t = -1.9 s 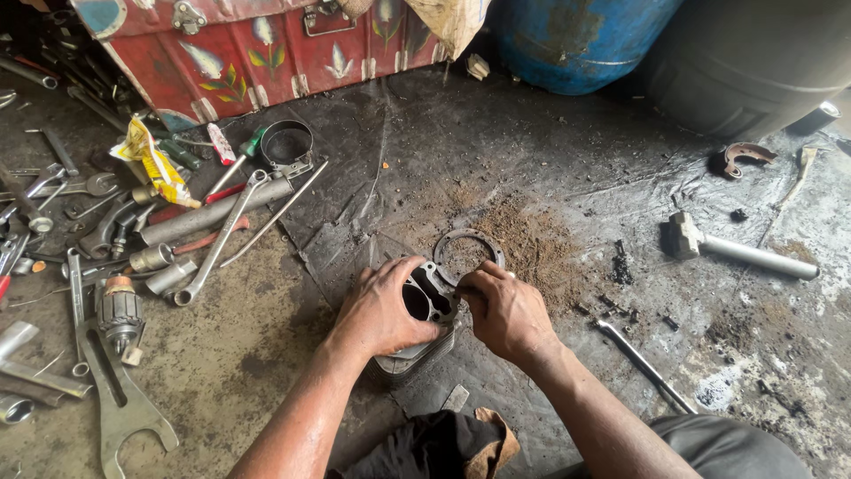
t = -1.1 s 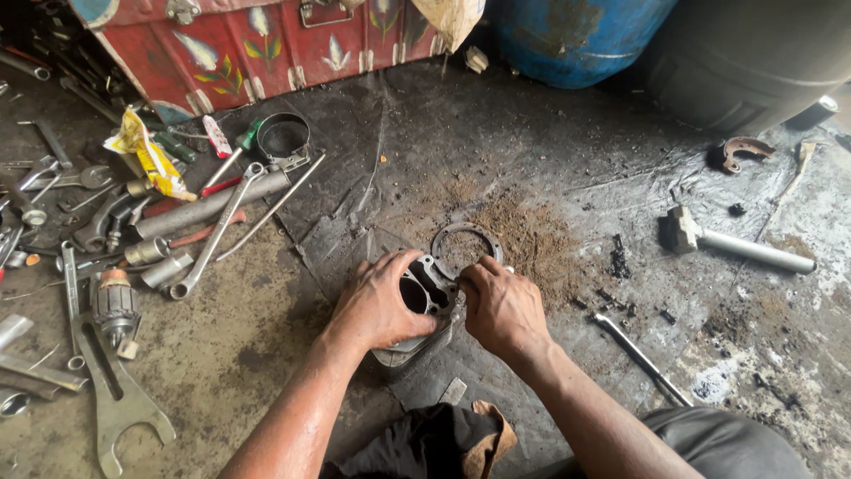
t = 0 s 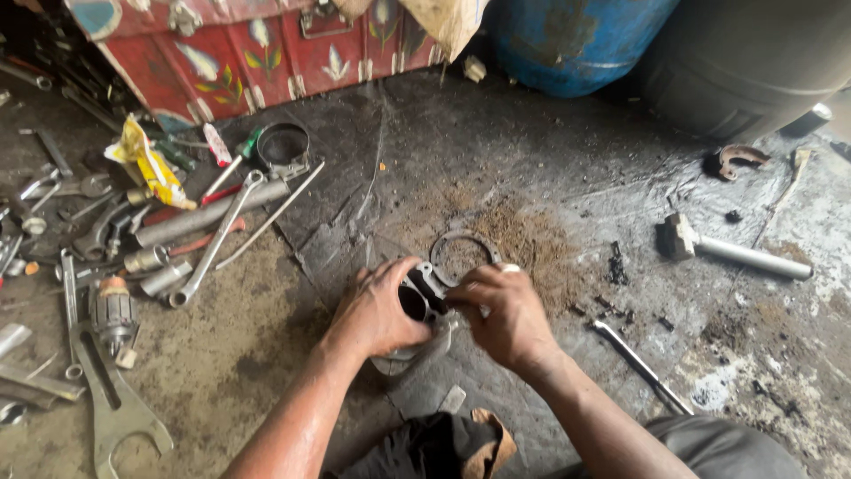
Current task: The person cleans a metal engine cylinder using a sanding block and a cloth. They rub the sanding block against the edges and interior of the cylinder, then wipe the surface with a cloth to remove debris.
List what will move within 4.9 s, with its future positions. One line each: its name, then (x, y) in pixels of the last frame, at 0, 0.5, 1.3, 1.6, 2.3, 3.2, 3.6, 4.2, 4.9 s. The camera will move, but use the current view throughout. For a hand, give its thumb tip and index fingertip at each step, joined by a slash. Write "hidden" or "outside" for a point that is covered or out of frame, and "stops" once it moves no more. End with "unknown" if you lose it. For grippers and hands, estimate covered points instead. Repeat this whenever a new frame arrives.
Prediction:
dark sanding block: (455, 303) (435, 293) (428, 294) (489, 312) (650, 447) stops
black and tan cloth: (441, 446) (441, 446) (441, 446) (441, 446) (463, 441) (522, 311) (415, 281) (435, 290) (298, 265)
left hand: (431, 336)/(412, 253) (432, 332)/(406, 244) (435, 335)/(402, 241) (438, 320)/(416, 257) (431, 319)/(397, 274) (390, 275)/(376, 257) (385, 278)/(364, 252) (384, 276)/(367, 251) (277, 207)/(268, 208)
right hand: (456, 300)/(452, 303) (438, 298)/(452, 288) (446, 304)/(470, 275) (489, 311)/(502, 278) (476, 437)/(459, 414) (510, 272)/(497, 281) (406, 270)/(402, 244) (429, 304)/(409, 278) (422, 298)/(436, 246)

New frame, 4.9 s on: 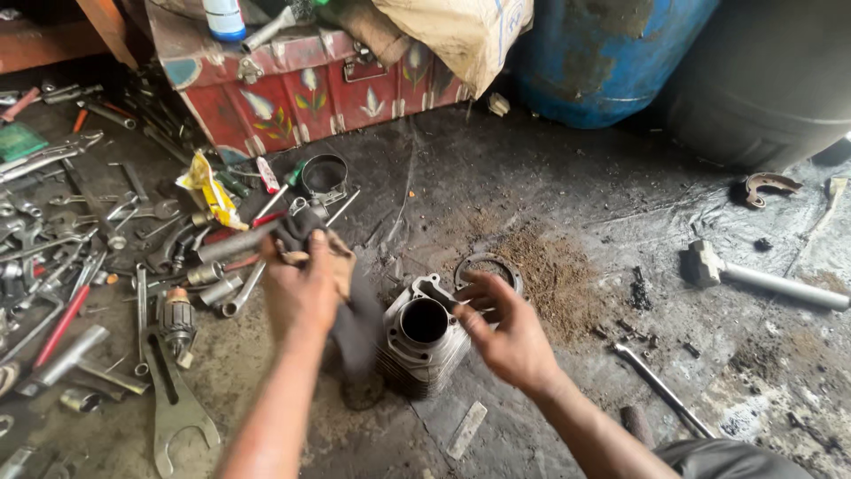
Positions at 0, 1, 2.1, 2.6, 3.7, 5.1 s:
metal engine cylinder: (424, 337) (414, 339) (415, 341) (406, 330) (425, 340) (428, 337)
black and tan cloth: (332, 279) (393, 284) (398, 323) (453, 377) (509, 340) (477, 326)
left hand: (317, 230)/(308, 231) (404, 288)/(388, 274) (389, 334)/(371, 325) (431, 385)/(469, 358) (407, 313)/(435, 299) (412, 312)/(437, 298)
right hand: (440, 313)/(454, 267) (405, 358)/(428, 319) (409, 362)/(436, 316) (455, 358)/(440, 317) (518, 314)/(506, 321) (479, 346)/(451, 326)

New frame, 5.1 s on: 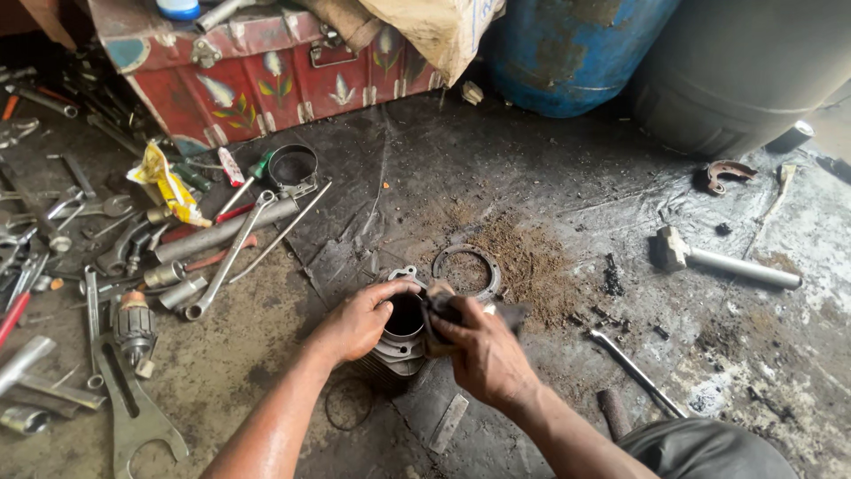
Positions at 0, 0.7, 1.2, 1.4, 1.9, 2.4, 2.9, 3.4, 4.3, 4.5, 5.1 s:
dark sanding block: (613, 412) (613, 412) (613, 412) (604, 414) (535, 349) (473, 320) (451, 296) stops
black and tan cloth: (455, 317) (494, 308) (365, 294) (283, 267) (392, 321) (323, 283) (282, 321) stops
left hand: (387, 304)/(413, 289) (423, 286)/(425, 245) (327, 219)/(324, 211) (255, 190)/(273, 181) (391, 255)/(408, 253) (303, 231)/(312, 239) (424, 344)/(380, 265) (420, 334)/(382, 269) stops
right hand: (457, 337)/(428, 318) (499, 268)/(483, 260) (493, 349)/(478, 332) (589, 397)/(606, 390) (523, 324)/(531, 334) (466, 332)/(456, 312) (452, 302)/(443, 294) (445, 315)/(431, 302) (448, 305)/(435, 303) stops

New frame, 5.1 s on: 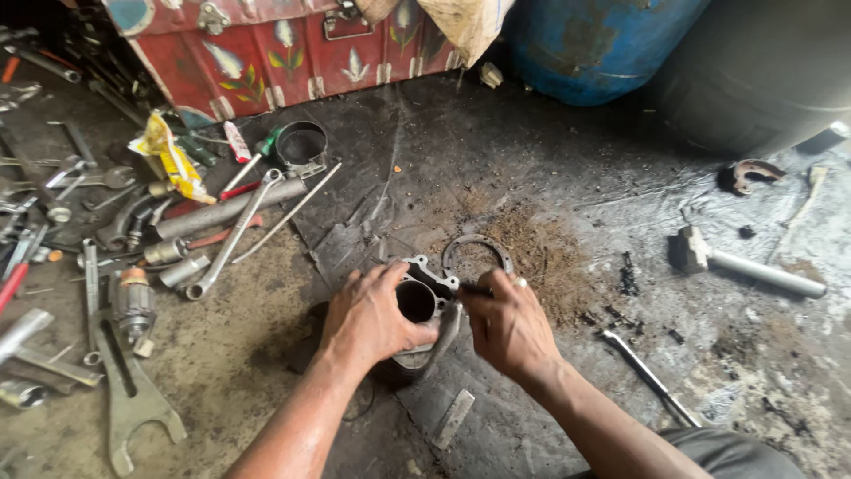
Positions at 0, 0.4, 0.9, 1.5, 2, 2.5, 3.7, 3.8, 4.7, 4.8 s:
metal engine cylinder: (416, 321) (419, 326) (419, 327) (416, 327) (415, 326) (415, 332) (415, 332) (416, 330) (424, 338) (424, 338)
dark sanding block: (473, 291) (519, 283) (490, 320) (472, 307) (475, 317) (467, 302) (453, 301) (465, 305) (519, 414) (519, 414)
black and tan cloth: (308, 333) (308, 333) (308, 333) (308, 333) (308, 333) (308, 333) (308, 333) (308, 333) (389, 289) (445, 278)
flat metal scraper blade: (453, 418) (453, 418) (453, 418) (453, 418) (453, 418) (453, 418) (453, 418) (453, 418) (493, 255) (489, 260)
left hand: (438, 327)/(401, 256) (426, 359)/(420, 290) (431, 368)/(419, 275) (424, 369)/(421, 283) (427, 367)/(421, 282) (426, 370)/(419, 285) (420, 361)/(416, 254) (424, 362)/(417, 256) (394, 251)/(385, 224) (449, 275)/(439, 229)
right hand: (474, 300)/(462, 298) (501, 289)/(502, 273) (477, 322)/(481, 321) (458, 315)/(469, 316) (456, 330)/(471, 329) (454, 312)/(468, 309) (442, 307)/(448, 305) (454, 315)/(456, 312) (503, 257)/(485, 246) (471, 257)/(450, 251)

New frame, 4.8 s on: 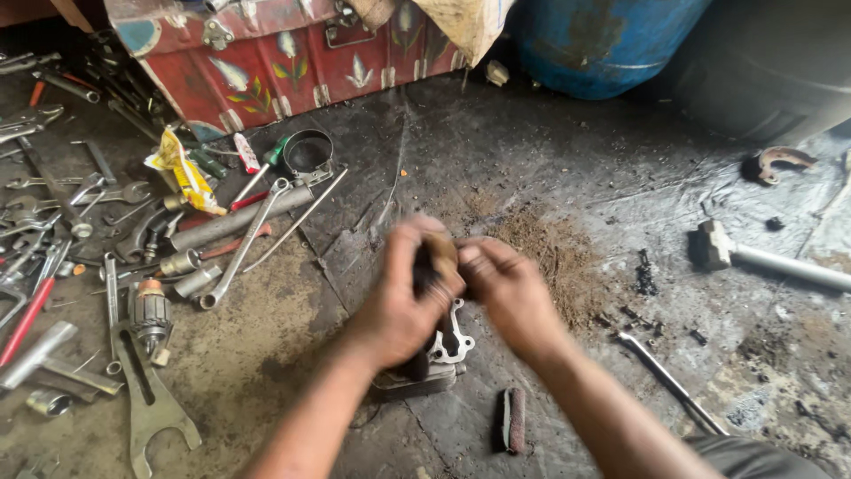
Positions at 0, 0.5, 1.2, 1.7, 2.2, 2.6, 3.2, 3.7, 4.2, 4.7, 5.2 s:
metal engine cylinder: (423, 350) (423, 350) (412, 337) (416, 336) (416, 336) (416, 334) (417, 336) (418, 338) (416, 341) stops
black and tan cloth: (433, 286) (322, 310) stops
flat metal scraper blade: (487, 264) (473, 289) (439, 300) (442, 299) (442, 302) (444, 305) (443, 306) (454, 325) (445, 323) stops
left hand: (443, 281)/(431, 235) (405, 324)/(382, 285) (410, 372)/(431, 291) (414, 372)/(433, 291) (414, 370)/(434, 293) (416, 368)/(435, 292) (418, 367)/(436, 298) (417, 364)/(432, 313) stops
right hand: (467, 261)/(447, 256) (478, 296)/(471, 284) (450, 317)/(441, 298) (454, 315)/(447, 296) (453, 316)/(445, 301) (454, 312)/(449, 301) (455, 314)/(446, 304) (460, 325)/(450, 316) (461, 326)/(446, 315) (461, 329)/(448, 318) (463, 332)/(452, 323)

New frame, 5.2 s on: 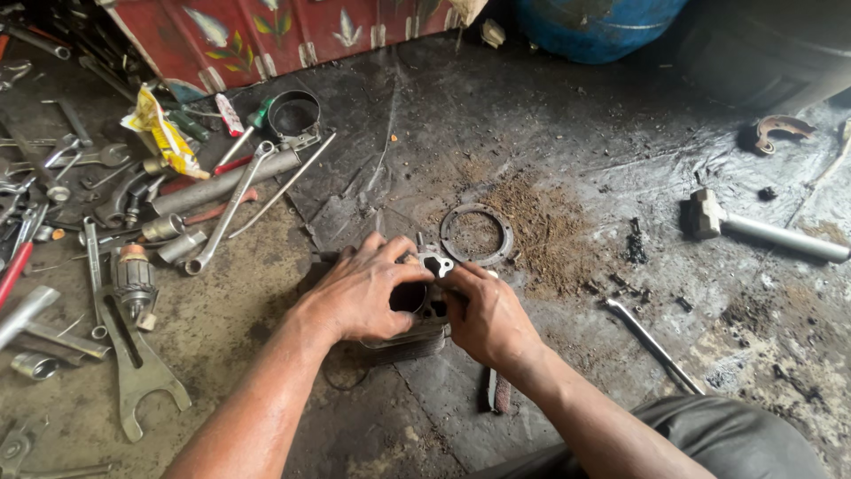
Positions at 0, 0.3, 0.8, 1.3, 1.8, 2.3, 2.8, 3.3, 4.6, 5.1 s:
flat metal scraper blade: (437, 291) (435, 287) (434, 290) (447, 293) (461, 281) (450, 305) (436, 306) stops
left hand: (404, 329)/(426, 279) (404, 330)/(424, 277) (405, 329)/(423, 277) (400, 332)/(422, 278) (412, 339)/(413, 270) (411, 338)/(414, 267) (406, 347)/(412, 268) (408, 347)/(410, 264) (407, 344)/(411, 267) (399, 339)/(410, 267)
right hand: (454, 296)/(443, 286) (452, 293)/(441, 284) (452, 294)/(439, 285) (451, 301)/(441, 297) (465, 285)/(461, 280) (455, 304)/(448, 289) (448, 304)/(438, 296) (449, 301)/(440, 295) (449, 304)/(443, 301) (440, 306)/(441, 305)

